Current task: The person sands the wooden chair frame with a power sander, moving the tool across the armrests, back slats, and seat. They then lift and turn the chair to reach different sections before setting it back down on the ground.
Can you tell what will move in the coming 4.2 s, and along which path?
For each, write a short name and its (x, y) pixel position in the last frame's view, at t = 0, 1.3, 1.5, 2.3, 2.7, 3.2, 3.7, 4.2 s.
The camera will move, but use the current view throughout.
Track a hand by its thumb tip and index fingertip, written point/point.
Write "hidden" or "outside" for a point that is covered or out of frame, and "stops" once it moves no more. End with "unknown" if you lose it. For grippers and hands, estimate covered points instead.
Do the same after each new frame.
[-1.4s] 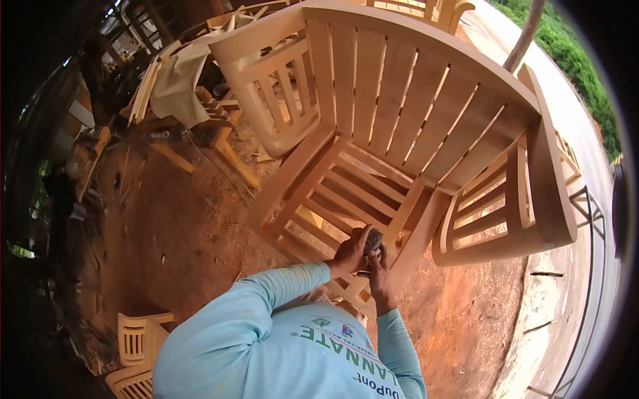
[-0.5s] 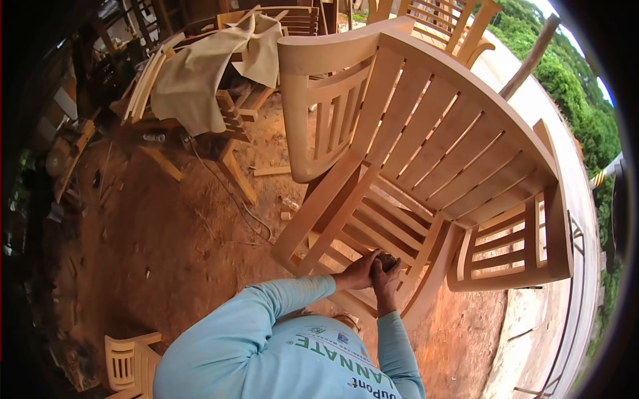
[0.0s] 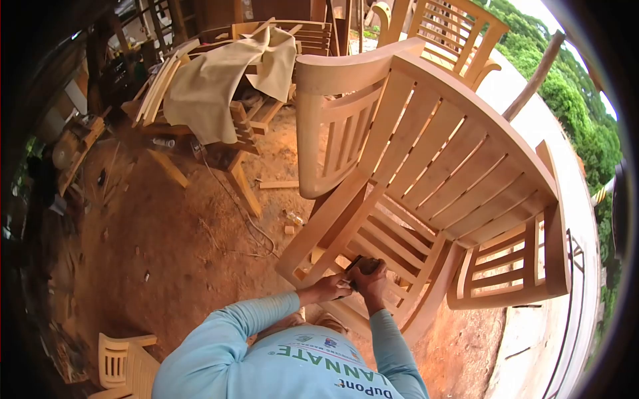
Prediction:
orange and gray power sander: (363, 267) (308, 170) (312, 147) (314, 148) (317, 98) (303, 148) (290, 122) (299, 148)
left hand: (350, 293)/(351, 278) (227, 217)/(229, 206) (198, 233)/(199, 228) (191, 237)/(190, 236) (193, 241)/(192, 241) (191, 239)/(191, 238) (191, 246)/(191, 246) (185, 244)/(186, 243)
right hand: (354, 270)/(379, 261) (306, 178)/(323, 183) (308, 155)/(330, 162) (305, 158)/(331, 164) (309, 110)/(342, 107) (294, 157)/(318, 157) (280, 133)/(301, 126) (287, 154)/(312, 160)

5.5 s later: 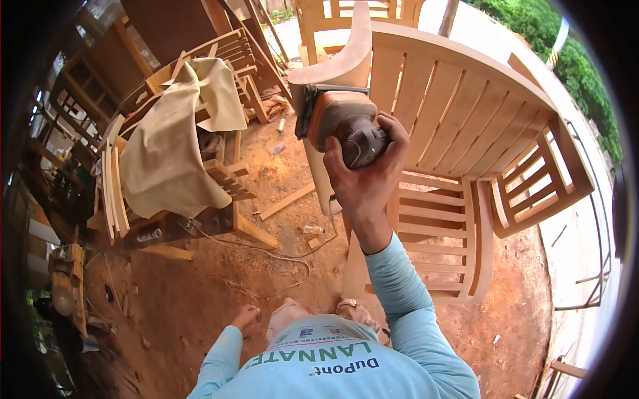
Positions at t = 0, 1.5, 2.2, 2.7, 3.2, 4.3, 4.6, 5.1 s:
orange and gray power sander: (343, 124) (286, 151) (294, 189) (258, 140) (305, 212) (270, 151) (297, 195) (301, 204)
left hand: (260, 310)/(260, 313) (262, 195)/(267, 167) (263, 206)/(272, 190) (231, 163)/(240, 140) (280, 216)/(289, 210) (244, 178)/(259, 152) (269, 205)/(280, 188) (279, 206)/(293, 194)
right hand: (336, 143)/(383, 119) (293, 171)/(320, 166) (284, 202)/(310, 199) (234, 153)/(301, 158) (292, 218)/(319, 221) (239, 160)/(296, 174) (278, 196)/(309, 209) (294, 201)/(300, 198)

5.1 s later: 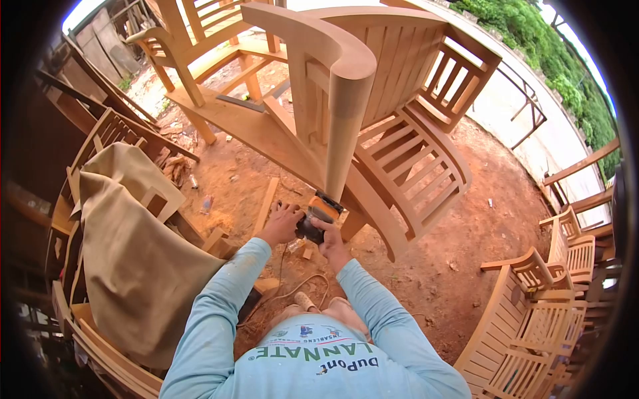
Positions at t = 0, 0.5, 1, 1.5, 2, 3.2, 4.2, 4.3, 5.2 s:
orange and gray power sander: (318, 217) (311, 185) (313, 111) (313, 183) (307, 152) (305, 180) (309, 195) stops
left hand: (299, 236)/(302, 215) (292, 198)/(281, 173) (287, 107)/(272, 95) (297, 182)/(289, 173) (282, 139)/(284, 124) (290, 169)/(294, 149) (294, 187)/(298, 177) (294, 187)/(297, 178) (289, 184)/(287, 178)
right hand: (314, 220)/(313, 213) (302, 190)/(304, 183) (309, 123)/(296, 110) (307, 187)/(303, 179) (292, 163)/(291, 158) (364, 261)/(364, 259) (394, 286)/(395, 283) (392, 285)/(394, 281) (384, 277)/(387, 274)

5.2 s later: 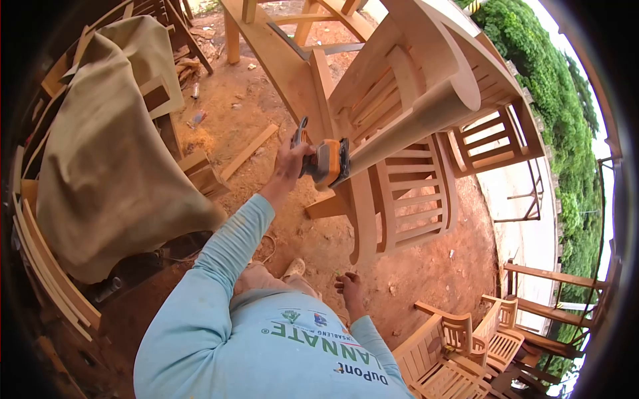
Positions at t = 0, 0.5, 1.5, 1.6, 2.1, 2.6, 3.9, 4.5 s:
orange and gray power sander: (324, 163) (369, 132) (320, 177) (333, 168) (380, 144) (392, 131) (467, 163) (494, 157)
left hand: (309, 146)/(307, 138) (354, 117)/(321, 86) (303, 172)/(296, 165) (314, 159)/(303, 149) (360, 134)/(315, 99) (371, 106)/(331, 80) (436, 178)/(394, 130) (500, 224)/(498, 176)
right hand: (342, 276)/(345, 274) (341, 266)/(344, 262) (355, 288)/(359, 284) (354, 283)/(357, 279) (354, 265)/(354, 260) (353, 227)/(374, 192) (433, 214)/(472, 174) (503, 182)/(500, 161)

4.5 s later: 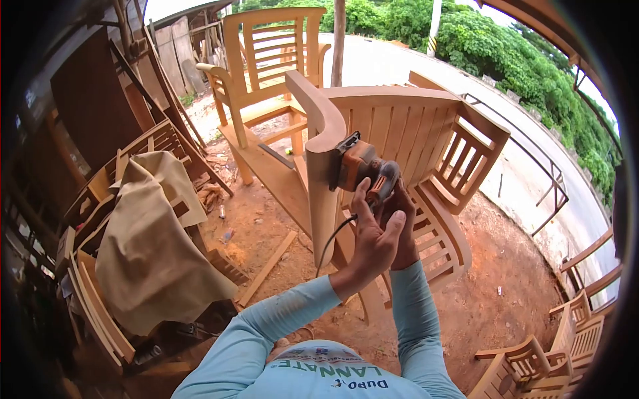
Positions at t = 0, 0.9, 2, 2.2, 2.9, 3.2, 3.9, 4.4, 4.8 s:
orange and gray power sander: (363, 169) (340, 183) (284, 159) (285, 166) (307, 186) (345, 179) (357, 181) (324, 206) (300, 205)
left hand: (398, 213)/(368, 179) (335, 229)/(317, 183) (258, 140)/(278, 130) (256, 146)/(273, 137) (270, 194)/(267, 182) (346, 232)/(332, 195) (385, 243)/(369, 194) (312, 241)/(300, 211) (268, 219)/(267, 199)
right hand: (401, 182)/(385, 168) (380, 205)/(371, 188) (247, 177)/(273, 151) (248, 188)/(273, 159) (321, 215)/(325, 184) (390, 194)/(369, 178) (400, 184)/(380, 180) (363, 228)/(353, 204) (303, 236)/(320, 208)

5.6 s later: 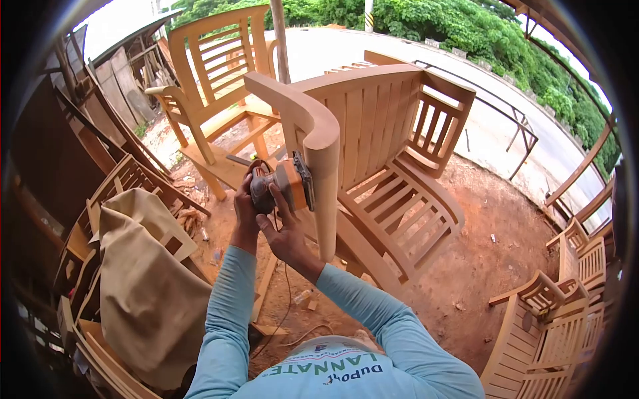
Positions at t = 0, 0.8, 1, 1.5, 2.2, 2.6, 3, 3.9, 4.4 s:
orange and gray power sander: (285, 186) (334, 208) (353, 199) (358, 172) (349, 207) (322, 225) (298, 219) (292, 219) (324, 234)
left hand: (247, 178)/(257, 164) (317, 242)/(309, 227) (360, 242)/(348, 220) (406, 194)/(374, 170) (356, 252)/(346, 226) (289, 250)/(294, 236) (256, 220)/(264, 208) (256, 210)/(266, 202) (299, 252)/(302, 241)
right hand: (261, 220)/(273, 186) (369, 223)/(352, 206) (395, 199)/(367, 193) (380, 156)/(366, 164) (390, 207)/(364, 204) (349, 242)/(332, 235) (302, 243)/(301, 235) (297, 232)/(294, 233) (343, 236)/(332, 236)

